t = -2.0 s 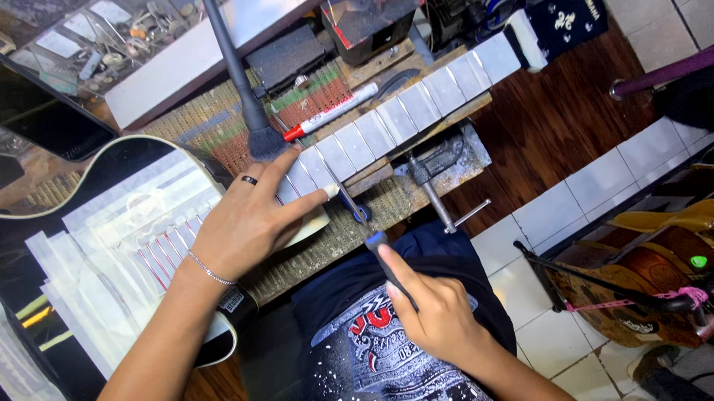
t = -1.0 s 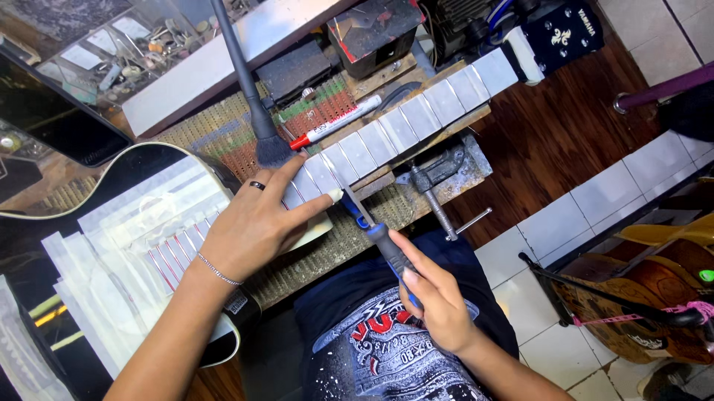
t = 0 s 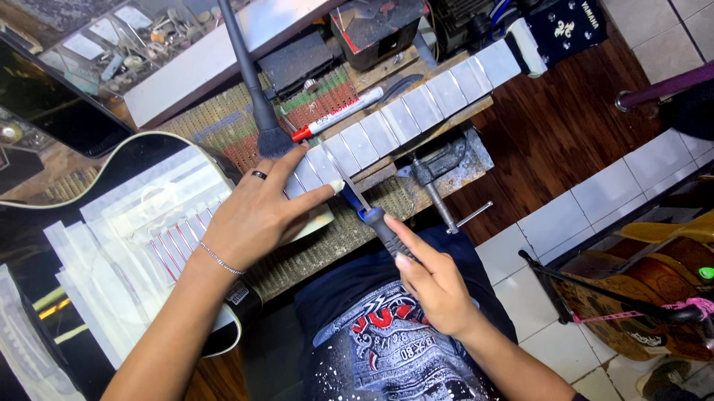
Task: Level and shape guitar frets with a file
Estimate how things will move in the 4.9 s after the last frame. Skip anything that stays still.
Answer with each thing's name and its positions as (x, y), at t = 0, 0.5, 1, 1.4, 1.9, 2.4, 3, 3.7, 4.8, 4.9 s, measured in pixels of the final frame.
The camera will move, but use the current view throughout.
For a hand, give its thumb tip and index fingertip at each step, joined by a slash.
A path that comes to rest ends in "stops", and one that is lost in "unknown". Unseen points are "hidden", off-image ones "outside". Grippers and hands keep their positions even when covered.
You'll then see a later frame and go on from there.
file with gray and blue handle: (375, 216) (392, 241) (387, 230) (383, 222) (391, 237) (372, 218) (414, 225) (395, 218) (372, 191) (383, 189)
left hand: (315, 204)/(328, 185) (309, 206)/(321, 183) (305, 200)/(318, 171) (305, 205)/(318, 178) (310, 203)/(322, 186) (313, 204)/(328, 185) (313, 198)/(316, 168) (314, 197)/(333, 159) stops
right hand: (399, 262)/(391, 220) (426, 281)/(408, 244) (421, 265)/(401, 229) (415, 258)/(398, 221) (418, 278)/(407, 239) (403, 258)/(391, 219) (440, 271)/(431, 229) (416, 264)/(408, 218) (403, 233)/(391, 190) (415, 230)/(396, 191)

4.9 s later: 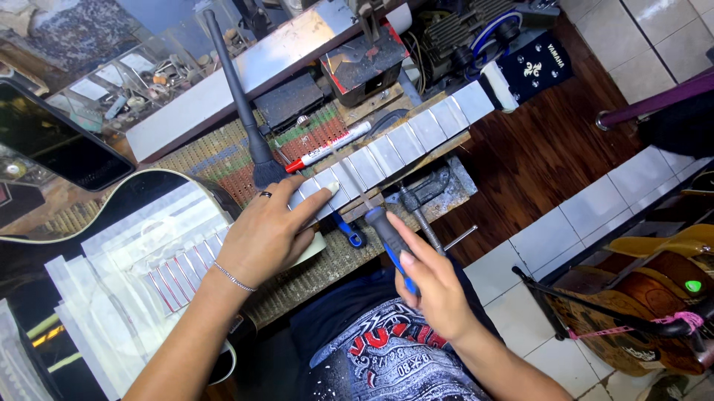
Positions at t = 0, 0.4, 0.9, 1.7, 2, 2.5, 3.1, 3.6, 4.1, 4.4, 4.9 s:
file with gray and blue handle: (376, 216) (380, 246) (369, 231) (364, 217) (385, 250) (385, 252) (364, 216) (365, 219) (388, 218) (389, 246) (386, 241)
right hand: (407, 255)/(389, 218) (397, 294)/(391, 255) (385, 275)/(378, 232) (381, 267)/(376, 223) (401, 297)/(396, 251) (400, 300)/(394, 259) (382, 270)/(372, 228) (385, 275)/(374, 235) (408, 264)/(399, 219) (408, 294)/(400, 248) (416, 279)/(402, 237)

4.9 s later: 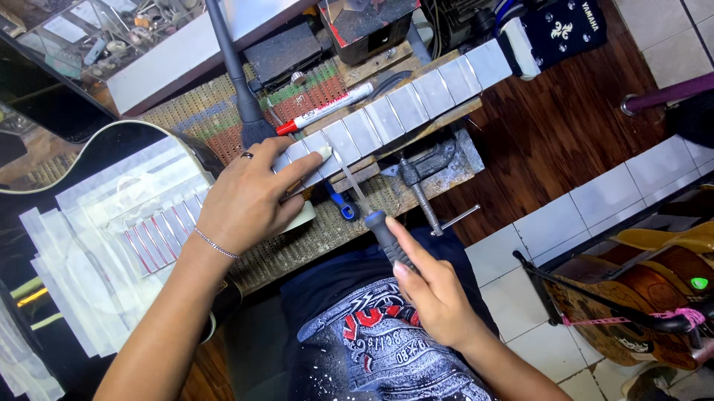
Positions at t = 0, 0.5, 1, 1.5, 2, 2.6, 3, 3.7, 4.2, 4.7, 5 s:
file with gray and blue handle: (375, 219) (369, 194) (361, 189) (386, 210) (390, 231) (399, 261) (389, 253) (395, 263) (397, 268) (394, 254) (380, 228)
left hand: (298, 192)/(316, 155) (296, 188)/(315, 152) (297, 191)/(314, 153) (294, 192)/(306, 151) (297, 183)/(314, 160) (291, 188)/(325, 172) stops
right hand: (403, 263)/(392, 217) (394, 242)/(386, 197) (386, 234)/(376, 188) (413, 256)/(399, 215) (409, 271)/(406, 229) (421, 299)/(416, 262) (412, 287)/(406, 251) (411, 304)/(410, 267) (411, 307)/(412, 270) (415, 292)/(418, 254) (390, 279)/(391, 239)

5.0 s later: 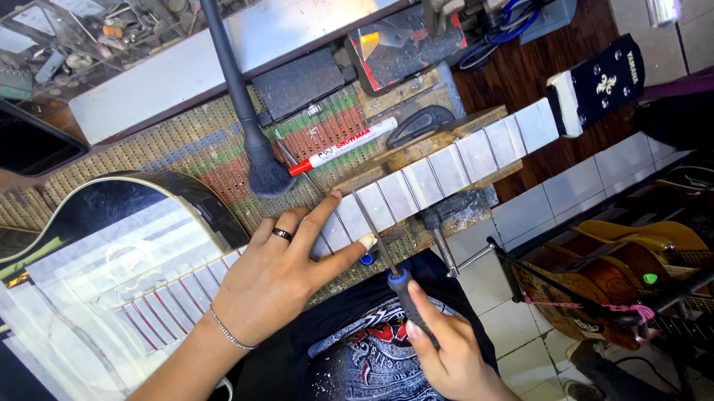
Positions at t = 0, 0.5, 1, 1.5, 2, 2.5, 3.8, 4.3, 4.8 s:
file with gray and blue handle: (399, 280) (408, 306) (404, 294) (400, 288) (401, 284) (407, 289) (398, 289) (419, 290) (421, 297)
left hand: (321, 266)/(359, 250) (315, 261)/(359, 244) (315, 264)/(357, 247) (313, 260)/(353, 248) (313, 262)/(351, 246) (314, 261)/(346, 241) (320, 266)/(358, 246) (320, 263)/(338, 220) (320, 256)/(342, 224)
right hand: (413, 337)/(412, 293) (425, 342)/(426, 305) (429, 337)/(423, 292) (423, 334)/(420, 290) (426, 328)/(419, 284) (435, 332)/(424, 286) (420, 329)/(417, 286) (446, 338)/(435, 285) (444, 345)/(438, 294)

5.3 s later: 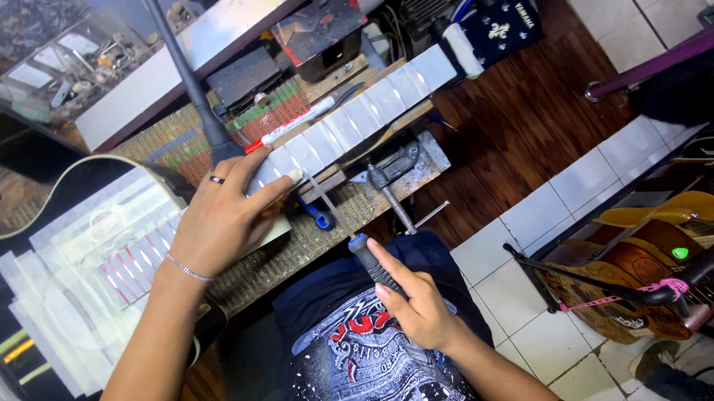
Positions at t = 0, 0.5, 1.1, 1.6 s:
file with gray and blue handle: (358, 244) (434, 241) (642, 319) (663, 352)
left hand: (271, 210)/(290, 181) (396, 255)/(406, 226) (617, 361)/(632, 304) (602, 367)/(629, 315)
right hand: (379, 289)/(373, 243) (445, 299)/(448, 246) (630, 385)/(659, 335) outside/(667, 362)

